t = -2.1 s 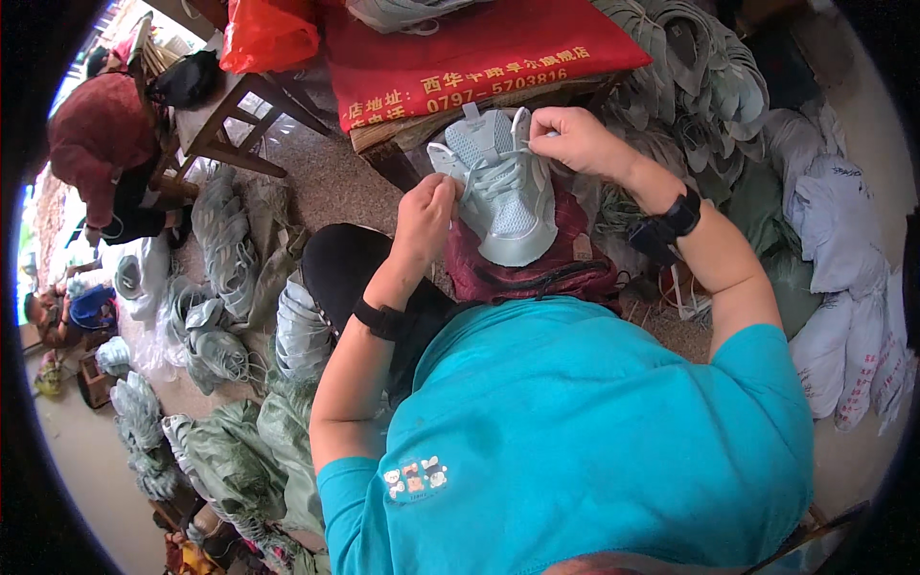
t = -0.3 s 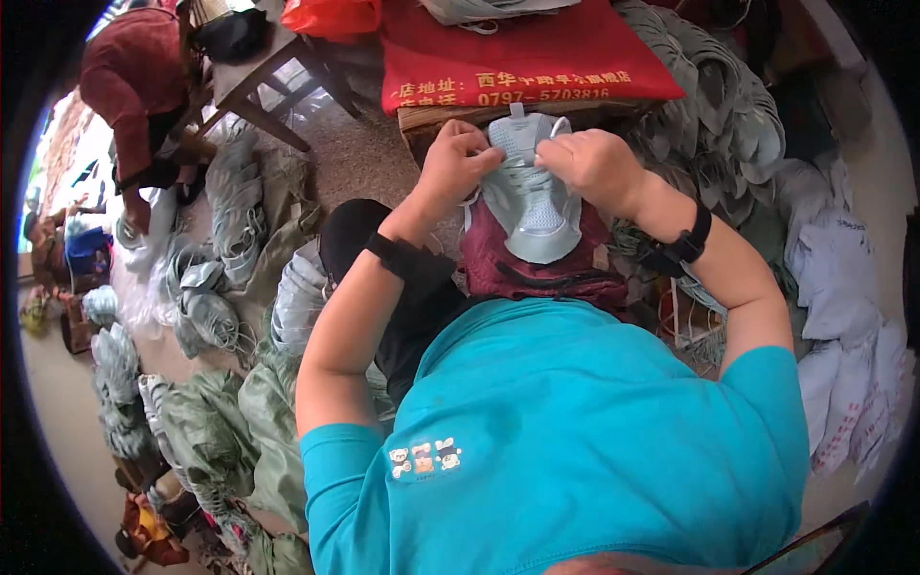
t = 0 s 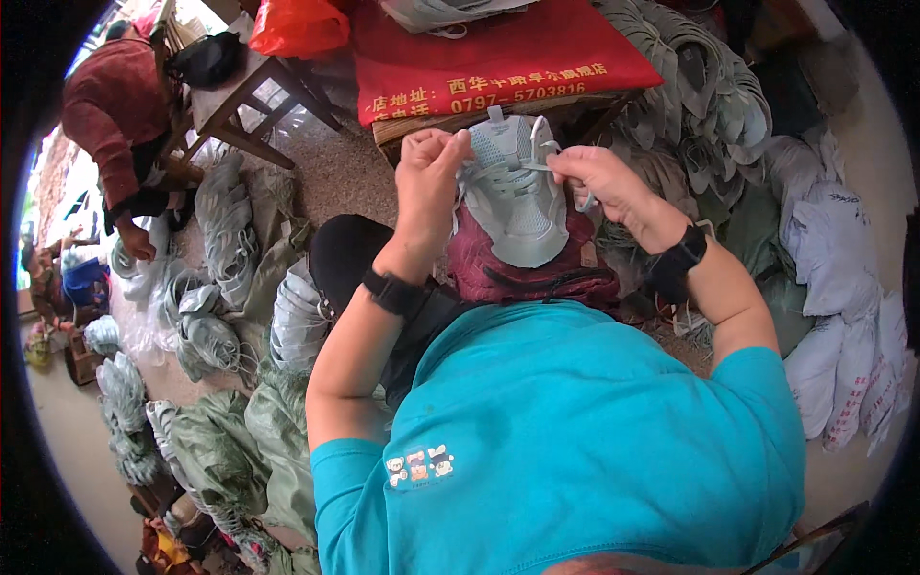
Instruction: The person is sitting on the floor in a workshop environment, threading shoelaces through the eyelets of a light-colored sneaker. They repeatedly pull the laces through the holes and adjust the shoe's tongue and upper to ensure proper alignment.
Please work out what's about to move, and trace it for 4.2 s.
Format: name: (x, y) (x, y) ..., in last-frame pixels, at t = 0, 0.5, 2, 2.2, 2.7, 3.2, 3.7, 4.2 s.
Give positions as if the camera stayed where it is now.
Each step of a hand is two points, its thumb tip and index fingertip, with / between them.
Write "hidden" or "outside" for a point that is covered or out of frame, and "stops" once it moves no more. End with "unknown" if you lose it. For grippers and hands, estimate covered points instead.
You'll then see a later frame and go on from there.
pale mint shoelace: (507, 175) (499, 176) (471, 147) (464, 149) (505, 157) (507, 167) (512, 162) (504, 170)
left hand: (464, 137)/(468, 153) (426, 112)/(449, 128) (394, 90)/(417, 70) (390, 81)/(415, 60) (349, 154)/(359, 141) (425, 164)/(419, 141) (454, 162)/(453, 141) (450, 166)/(450, 152)
right hand: (551, 163)/(554, 176) (550, 155)/(538, 137) (467, 96)/(461, 91) (469, 138)/(469, 116) (571, 57)/(556, 75) (558, 119)/(546, 125) (593, 101)/(584, 107) (550, 144)/(555, 150)

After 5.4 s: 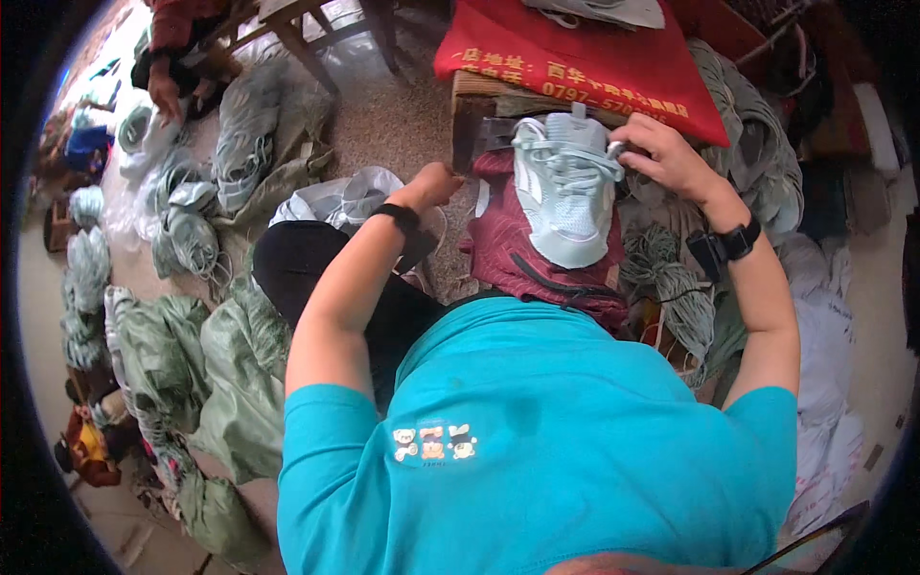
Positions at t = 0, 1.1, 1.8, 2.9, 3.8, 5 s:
pale mint sneaker upper: (568, 190) (566, 188) (564, 188) (567, 191) (571, 189) (579, 267)
pale mint sneaker upper: hidden (418, 198) (429, 220) (457, 225) (456, 220) (587, 154)
left hand: (462, 185)/(451, 188) (394, 202)/(378, 208) (403, 221)/(389, 228) (437, 238)/(433, 225) (434, 241)/(417, 225) (550, 182)/(543, 182)
right hand: (626, 160)/(616, 142) (620, 162)/(615, 141) (613, 153)/(605, 136) (615, 151)/(606, 133) (560, 96)/(558, 94) (622, 60)/(600, 87)

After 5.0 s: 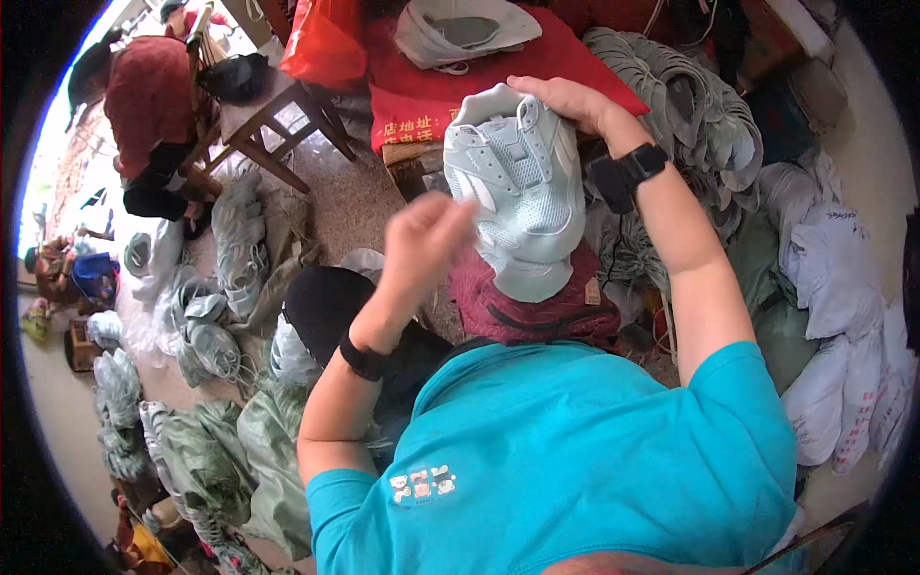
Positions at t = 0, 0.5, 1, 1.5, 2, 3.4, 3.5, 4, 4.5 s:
pale mint sneaker upper: (517, 175) (503, 215) (495, 214) (497, 211) (528, 198) (507, 206) stops
pale mint shoelace: hidden hidden hidden hidden (662, 245) (519, 208) (519, 210) (524, 209) (527, 210)
left hand: (473, 209)/(474, 212) (483, 166)/(459, 142) (466, 174)/(436, 153) (465, 178)/(436, 152) (477, 175)/(476, 149) (508, 232)/(499, 213) (510, 238)/(505, 211) (514, 241)/(510, 208) (517, 242)/(512, 212)
right hand: (510, 81)/(506, 113) (511, 154)/(516, 134) (635, 250)/(637, 248) (648, 252)/(646, 249) (662, 225)/(662, 226) (539, 208)/(540, 201) (539, 208)/(541, 202) (535, 211)/(538, 204) (533, 213)/(539, 208)

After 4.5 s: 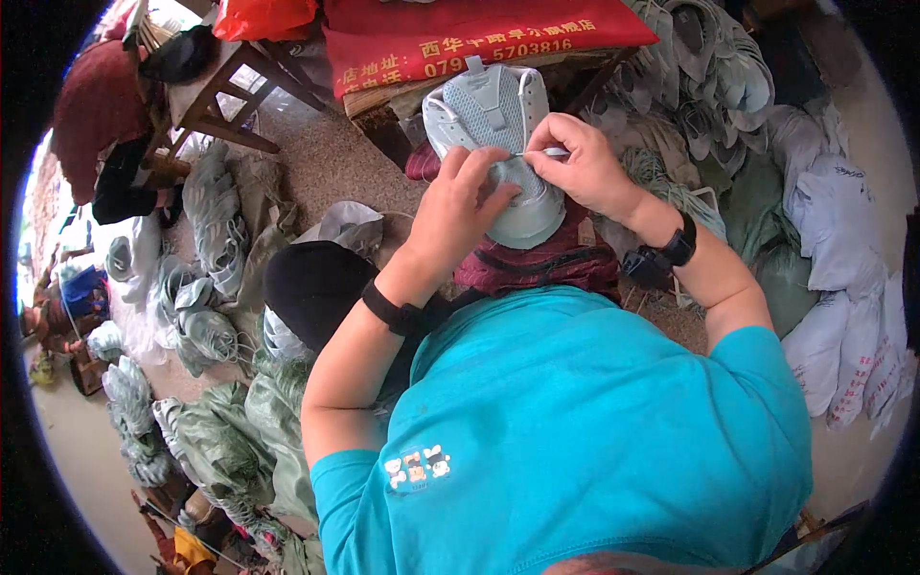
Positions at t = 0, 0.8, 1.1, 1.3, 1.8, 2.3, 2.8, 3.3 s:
pale mint shoelace: (523, 155) (514, 155) (519, 158) (515, 153) (499, 158) (394, 208) (496, 151) (519, 153)
left hand: (513, 193)/(505, 159) (512, 194)/(501, 157) (513, 190)/(497, 158) (511, 191)/(499, 158) (472, 172)/(473, 162) (199, 351)/(195, 342) (321, 174)/(329, 158) (476, 170)/(478, 180)
right hand: (530, 157)/(537, 152) (521, 164)/(526, 155) (521, 160)/(527, 151) (520, 147)/(521, 142) (522, 149)/(521, 146) (572, 160)/(572, 159) (680, 137)/(673, 128) (671, 192)/(661, 190)

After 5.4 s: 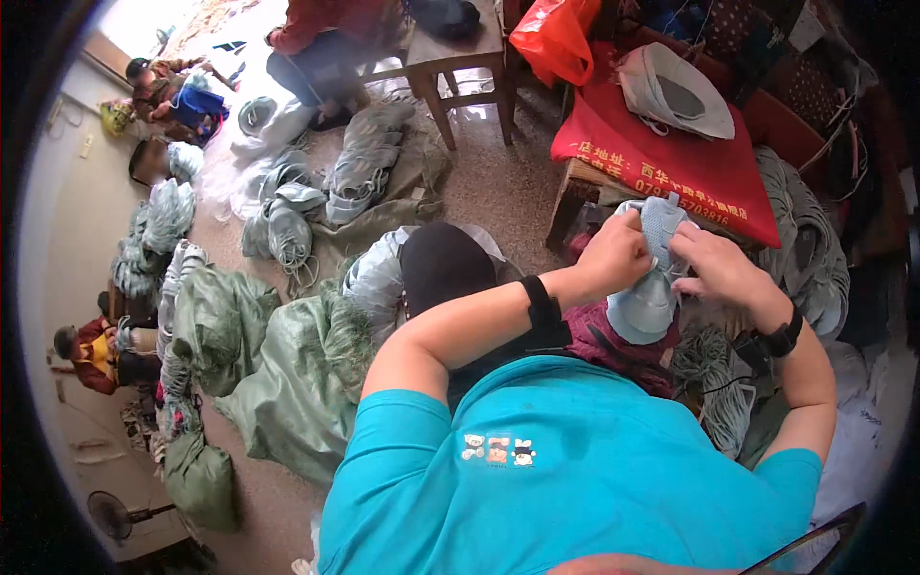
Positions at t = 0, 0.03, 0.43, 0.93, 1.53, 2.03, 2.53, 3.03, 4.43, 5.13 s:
pale mint sneaker upper: (645, 270) (646, 270) (644, 272) (645, 274) (674, 278) (659, 275) (661, 279) (661, 279) (661, 279) (653, 270)
pale mint shoelace: (657, 270) (657, 270) (656, 267) (617, 273) (679, 266) (704, 266) (779, 278) (684, 225) (632, 259) (647, 265)
left hand: (647, 260)/(637, 258) (649, 259)/(638, 256) (659, 250)/(644, 251) (645, 258)/(633, 251) (690, 238)/(685, 240) (679, 191)/(687, 212) (711, 240)/(684, 283) (698, 160)/(695, 215) (474, 169)/(486, 164) (618, 252)/(615, 264)
right hand: (679, 290)/(677, 257) (682, 291)/(680, 260) (677, 286)/(684, 265) (669, 268)/(679, 266) (708, 246)/(696, 253) (747, 210)/(726, 213) (779, 144)/(773, 132) (681, 240)/(675, 234) (749, 301)/(747, 293) (674, 266)/(673, 275)

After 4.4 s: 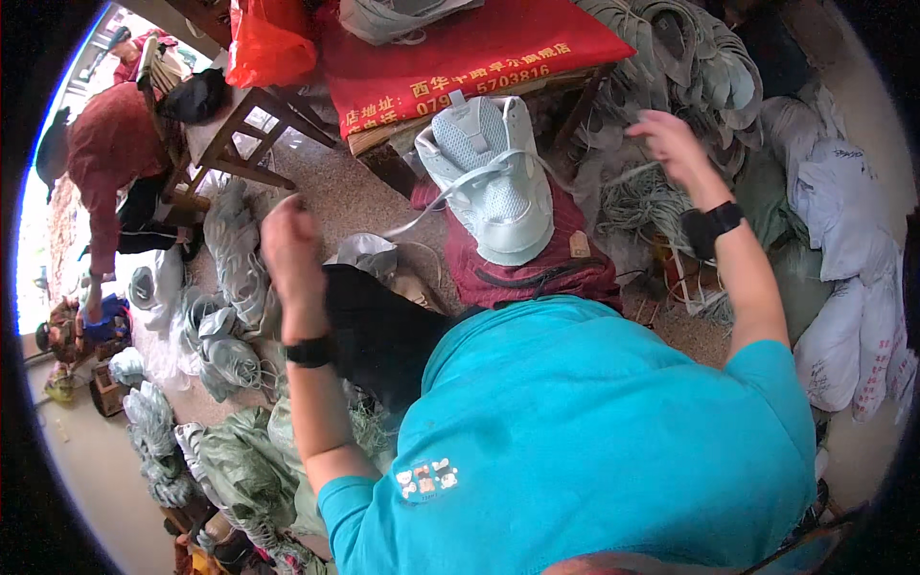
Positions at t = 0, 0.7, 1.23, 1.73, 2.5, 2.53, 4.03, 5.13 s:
pale mint sneaker upper: (492, 180) (490, 180) (490, 179) (492, 180) (484, 210) (484, 210) (484, 210) (487, 187)
pale mint shoelace: (482, 172) (493, 173) (489, 174) (477, 190) (455, 210) (456, 202) (467, 171) (441, 196)
left hand: (284, 218)/(292, 204) (452, 185)/(461, 196) (458, 181)/(449, 187) (453, 186)/(445, 175) (422, 81)/(434, 85) (412, 76)/(431, 79) (325, 182)/(335, 174) (282, 207)/(298, 196)
right hand: (644, 120)/(637, 113) (521, 152)/(530, 160) (525, 160)/(526, 147) (524, 159)/(522, 142) (454, 165)/(471, 181) (440, 161)/(456, 177) (531, 145)/(523, 138) (507, 168)/(499, 161)

